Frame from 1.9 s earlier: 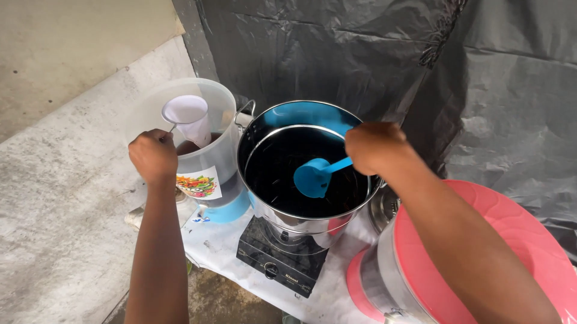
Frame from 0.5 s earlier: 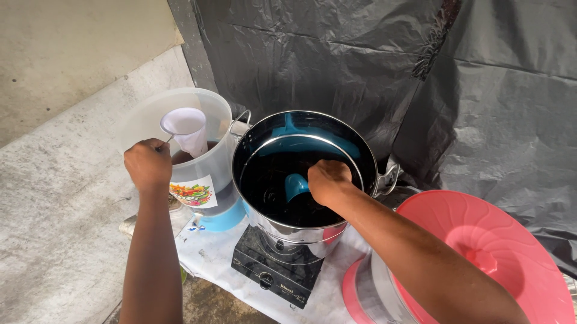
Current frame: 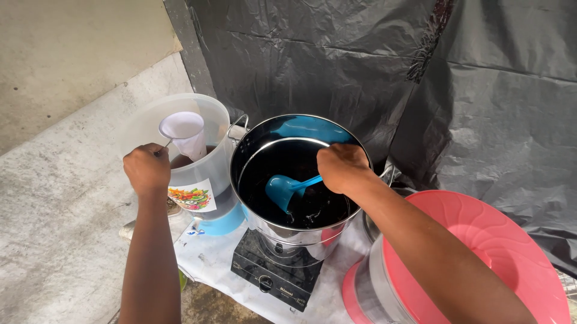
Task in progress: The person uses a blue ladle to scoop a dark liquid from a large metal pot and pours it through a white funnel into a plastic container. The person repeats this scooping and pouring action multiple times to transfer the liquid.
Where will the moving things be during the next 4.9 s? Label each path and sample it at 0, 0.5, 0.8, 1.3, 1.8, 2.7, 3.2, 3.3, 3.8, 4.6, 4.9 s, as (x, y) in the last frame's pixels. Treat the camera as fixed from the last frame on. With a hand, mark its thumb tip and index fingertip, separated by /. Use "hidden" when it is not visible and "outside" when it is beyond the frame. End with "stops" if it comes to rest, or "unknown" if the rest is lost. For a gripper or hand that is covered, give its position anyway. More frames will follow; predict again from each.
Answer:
blue plastic ladle: (287, 189) (285, 173) (282, 164) (302, 172) (307, 174) (307, 181) (303, 178) (303, 177) (306, 179) (301, 189) (302, 189)
right hand: (343, 175)/(336, 178) (350, 166)/(339, 164) (350, 159)/(344, 151) (340, 169)/(342, 166) (343, 179)/(340, 179) (338, 181)/(337, 184) (331, 184)/(331, 189) (329, 185)/(330, 187) (332, 183)/(329, 184) (338, 164)/(351, 167) (342, 165)/(363, 160)

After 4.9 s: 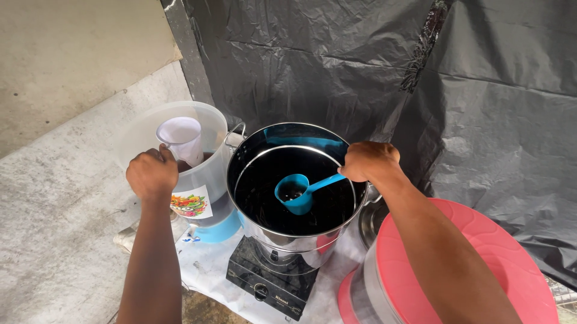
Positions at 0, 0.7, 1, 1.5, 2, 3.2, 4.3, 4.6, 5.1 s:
blue plastic ladle: (300, 194) (294, 171) (295, 167) (289, 151) (288, 160) (294, 159) (275, 130) (268, 112) (210, 92)
white cloth funnel strainer: (181, 139) (182, 137) (182, 134) (183, 133) (184, 133) (185, 133) (191, 135) (194, 136) (186, 139)
left hand: (162, 150)/(160, 161) (156, 148)/(158, 161) (159, 152)/(159, 159) (162, 154)/(161, 158) (162, 153)/(161, 157) (163, 153)/(162, 157) (172, 153)/(172, 163) (174, 150)/(173, 160) (167, 157)/(166, 164)
right hand: (340, 171)/(360, 167) (342, 154)/(369, 154) (345, 154)/(370, 152) (354, 141)/(373, 153) (350, 147)/(371, 161) (357, 146)/(380, 160) (366, 127)/(373, 126) (362, 101)/(372, 104) (291, 86)/(300, 79)

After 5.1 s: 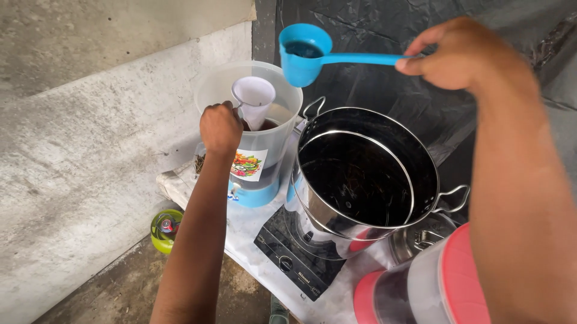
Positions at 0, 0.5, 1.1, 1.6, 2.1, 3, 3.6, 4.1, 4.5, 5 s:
blue plastic ladle: (311, 56) (287, 66) (272, 65) (273, 58) (272, 59) (271, 65) (272, 67) stops
right hand: (400, 68)/(408, 63) (342, 79)/(349, 79) (325, 86)/(326, 82) (328, 85)/(330, 76) (326, 87)/(329, 78) (327, 93)/(334, 88) (327, 95)/(335, 90) stops

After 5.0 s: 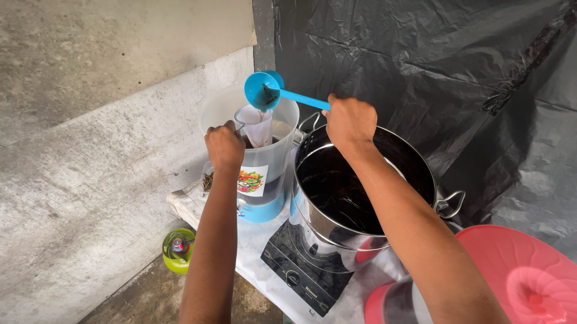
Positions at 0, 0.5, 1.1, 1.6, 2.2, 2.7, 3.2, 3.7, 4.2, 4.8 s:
blue plastic ladle: (270, 92) (269, 90) (269, 84) (266, 86) (276, 74) (281, 58) (352, 96) (363, 186) (361, 206) (342, 218)
white cloth funnel strainer: (255, 124) (254, 123) (255, 122) (254, 123) (256, 120) (255, 114) (247, 101) (248, 102) (256, 107) (258, 107)
left hand: (235, 134)/(234, 135) (234, 134)/(234, 135) (234, 134)/(234, 135) (234, 134)/(234, 134) (236, 134)/(235, 136) (234, 131)/(233, 135) (225, 118)/(223, 118) (227, 119)/(224, 122) (234, 125)/(232, 127) (235, 126)/(236, 127)
right hand: (328, 114)/(333, 102) (327, 113)/(332, 104) (330, 110)/(335, 101) (329, 112)/(333, 103) (333, 110)/(338, 106) (345, 107)/(350, 100) (436, 131)/(447, 123) (433, 180)/(434, 179) (409, 183)/(406, 187) (384, 195)/(381, 208)

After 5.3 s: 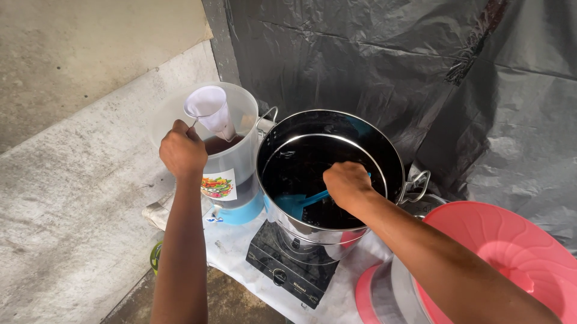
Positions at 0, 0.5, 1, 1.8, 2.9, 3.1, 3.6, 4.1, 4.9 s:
blue plastic ladle: (298, 203) (318, 183) (340, 198) (323, 219) (313, 177) (316, 172) (320, 161) (315, 152) (323, 167)
white cloth funnel strainer: (209, 108) (209, 110) (211, 112) (209, 110) (209, 111) (209, 110) (203, 101) (199, 95) (183, 83)
left hand: (188, 132)/(189, 135) (187, 132)/(189, 136) (190, 134)/(188, 138) (188, 134)/(188, 138) (188, 134)/(188, 138) (188, 134)/(189, 138) (185, 130)/(187, 133) (178, 126)/(180, 128) (155, 116)/(157, 123)
right hand: (344, 184)/(343, 196) (357, 185)/(352, 190) (366, 193)/(357, 194) (351, 196)/(350, 205) (353, 181)/(351, 191) (352, 184)/(352, 186) (370, 171)/(370, 170) (386, 159)/(385, 161) (383, 166)/(391, 164)

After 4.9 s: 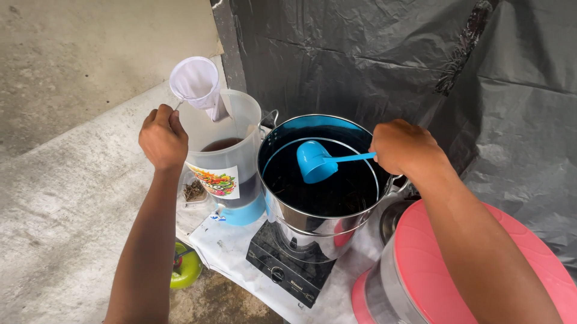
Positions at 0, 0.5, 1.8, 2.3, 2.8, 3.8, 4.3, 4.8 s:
white cloth funnel strainer: (197, 86) (197, 97) (211, 96) (206, 87) (219, 109) (211, 105) (207, 109) (201, 113)
left hand: (172, 115)/(173, 120) (169, 124)/(172, 129) (181, 108)/(181, 110) (173, 93)/(174, 95) (190, 122)/(191, 124) (184, 127)/(188, 131) (183, 132)/(184, 136) (177, 139)/(177, 141)
right hand: (373, 160)/(382, 159) (374, 157)/(379, 155) (376, 162)/(377, 155) (378, 162)/(376, 154) (378, 163)/(377, 154) (376, 154)/(378, 145) (376, 154)/(377, 143) (385, 157)/(378, 145)

